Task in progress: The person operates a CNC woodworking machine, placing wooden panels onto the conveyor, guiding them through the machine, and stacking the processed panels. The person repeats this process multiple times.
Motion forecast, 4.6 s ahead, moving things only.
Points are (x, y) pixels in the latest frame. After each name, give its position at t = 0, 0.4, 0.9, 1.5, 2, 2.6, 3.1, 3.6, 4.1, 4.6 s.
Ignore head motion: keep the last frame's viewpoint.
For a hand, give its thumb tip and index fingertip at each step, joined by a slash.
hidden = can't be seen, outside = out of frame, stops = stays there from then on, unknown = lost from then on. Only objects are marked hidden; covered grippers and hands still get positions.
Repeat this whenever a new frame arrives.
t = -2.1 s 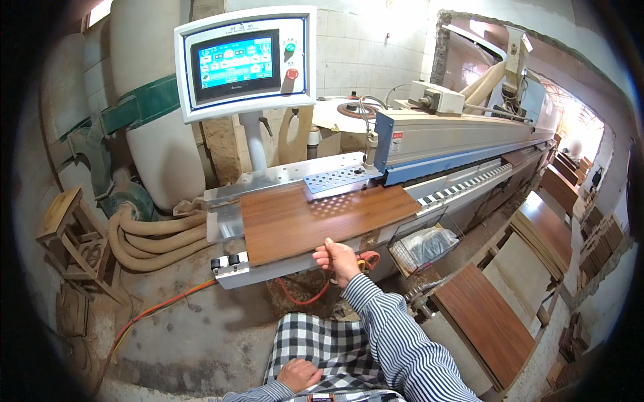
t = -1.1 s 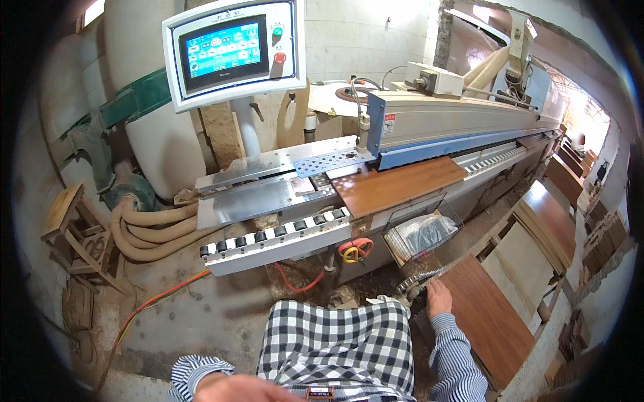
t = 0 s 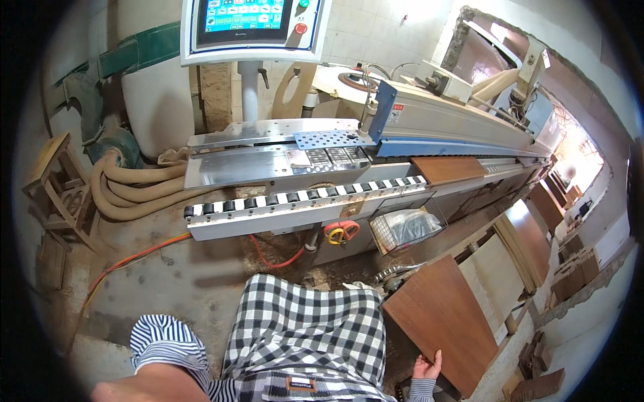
brown wood-grain panel: (443, 320) (427, 287) (260, 232) (225, 174) (227, 164) (209, 184) (218, 187) (286, 177) (511, 143) (511, 143)
right hand: (441, 350)/(437, 348) (435, 332)/(433, 326) (311, 266)/(306, 267) (264, 213)/(260, 223) (249, 208)/(239, 220) (250, 206)/(241, 218) (263, 202)/(253, 214) (320, 196)/(311, 207) (393, 234)/(382, 238) (412, 288)/(409, 276)

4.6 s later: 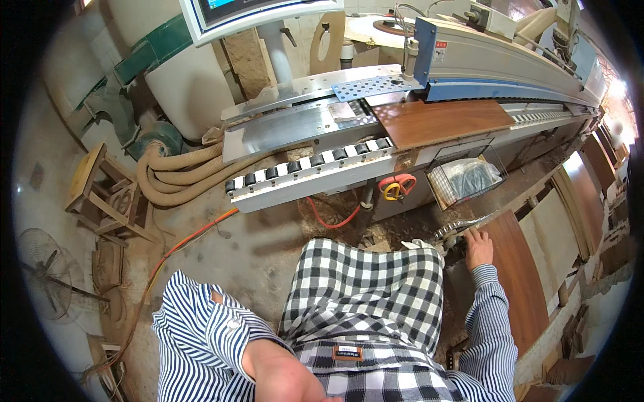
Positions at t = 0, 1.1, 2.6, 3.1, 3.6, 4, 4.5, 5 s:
brown wood-grain panel: (518, 276) (508, 284) (301, 169) (277, 134) (292, 117) (336, 112) (556, 103) (556, 103)
left hand: outside outside (290, 275)/(291, 275) (335, 282)/(325, 288) (331, 281)/(320, 288) (331, 283)/(319, 291) (322, 279)/(312, 288) (318, 277)/(308, 288)
right hand: (471, 247)/(469, 233) (497, 308)/(486, 307) (353, 199)/(348, 199) (322, 163)/(314, 178) (293, 170)/(285, 186) (329, 160)/(320, 175) (418, 190)/(408, 196) (459, 246)/(461, 233)

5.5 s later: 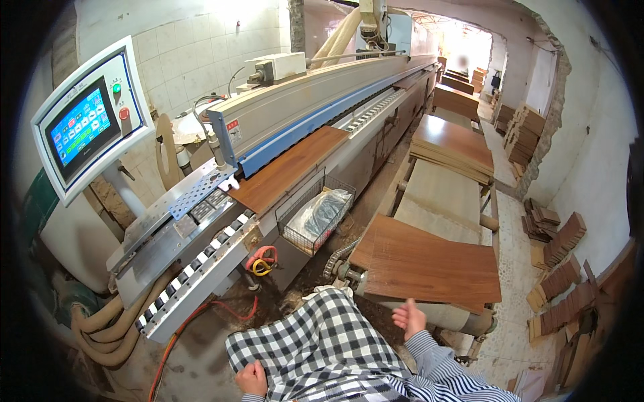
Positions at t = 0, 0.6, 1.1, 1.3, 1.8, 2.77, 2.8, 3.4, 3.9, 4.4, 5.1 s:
brown wood-grain panel: (428, 269) (421, 272) (342, 271) (255, 284) (158, 282) (147, 270) (148, 269) (156, 260) (190, 237) stops
left hand: (258, 363)/(258, 371) (260, 362)/(260, 369) (265, 361)/(263, 371) (266, 361)/(263, 372) (267, 361)/(265, 369) (266, 362)/(264, 372) (266, 362)/(264, 372) (267, 362)/(264, 373) outside unknown
right hand: (409, 300)/(401, 306) (430, 302)/(426, 301) (382, 300)/(379, 291) (301, 302)/(297, 295) (202, 286)/(203, 292) (175, 293)/(179, 306) (176, 292)/(180, 305) (194, 273)/(197, 285) (261, 252)/(257, 261) (364, 263)/(364, 258) (364, 255)/(359, 250)

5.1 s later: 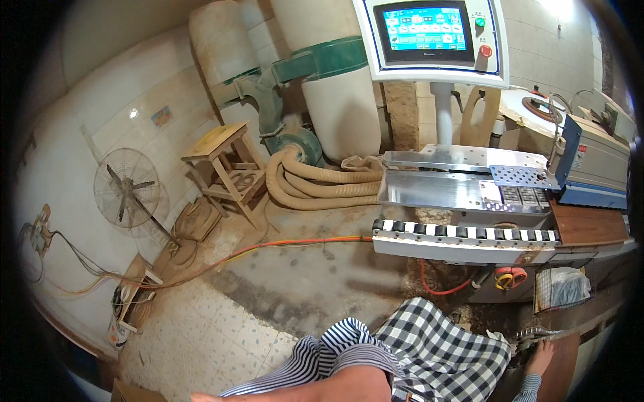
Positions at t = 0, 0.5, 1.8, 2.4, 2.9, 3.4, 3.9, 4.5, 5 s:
brown wood-grain panel: (558, 370) (558, 370) (535, 387) (544, 385) (495, 279) (456, 224) (474, 206) (509, 212) hidden
left hand: (179, 390)/outside (158, 401)/outside (171, 391)/outside (195, 352)/(272, 394) (310, 234)/(315, 285) (342, 282)/(343, 312) (395, 364)/(380, 361) (390, 360)/(381, 361) (406, 347)/(402, 343)
right hand: (540, 349)/(543, 342) (506, 390)/(516, 380) outside unknown

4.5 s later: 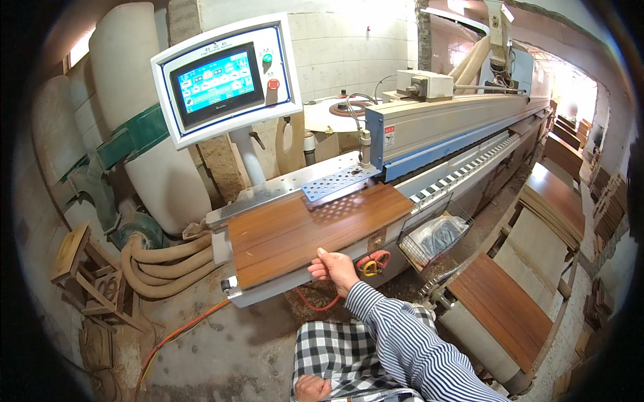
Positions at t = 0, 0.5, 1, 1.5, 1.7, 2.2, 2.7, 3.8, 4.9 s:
brown wood-grain panel: (317, 227) (485, 159) stops
brown wood-grain panel: (501, 308) (501, 308) (505, 310) (507, 319) (507, 319) (512, 310) (490, 297) (285, 241) (317, 228)
left hand: (328, 382)/(322, 387) (331, 365)/(324, 364) (333, 338)/(327, 340) (331, 340)/(326, 340) (330, 340)/(325, 340) (329, 339)/(324, 340) (337, 340)/(333, 340) stops
right hand: (320, 249)/(314, 261) (394, 246)/(386, 252) (447, 299)/(445, 286) (442, 343)/(445, 333) (483, 347)/(473, 349) (508, 327)/(503, 327) (502, 332)/(500, 324) (299, 260)/(296, 270) (314, 250)/(307, 265)

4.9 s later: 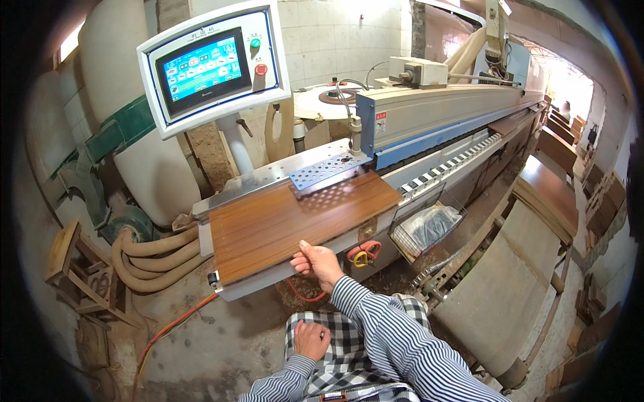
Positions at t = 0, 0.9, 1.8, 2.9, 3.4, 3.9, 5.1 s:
brown wood-grain panel: (304, 218) (455, 161) stops
left hand: (327, 332)/(323, 333) (308, 329)/(306, 331) (310, 329)/(306, 330) (323, 324)/(318, 324) (322, 324)/(318, 324) (314, 332)/(311, 331) (309, 327)/(303, 329)
right hand: (302, 241)/(295, 255) (430, 337)/(424, 340) (411, 319)/(400, 325) (394, 295)/(386, 301) (394, 295)/(386, 301) (408, 305)/(400, 309) (412, 304)/(406, 306)

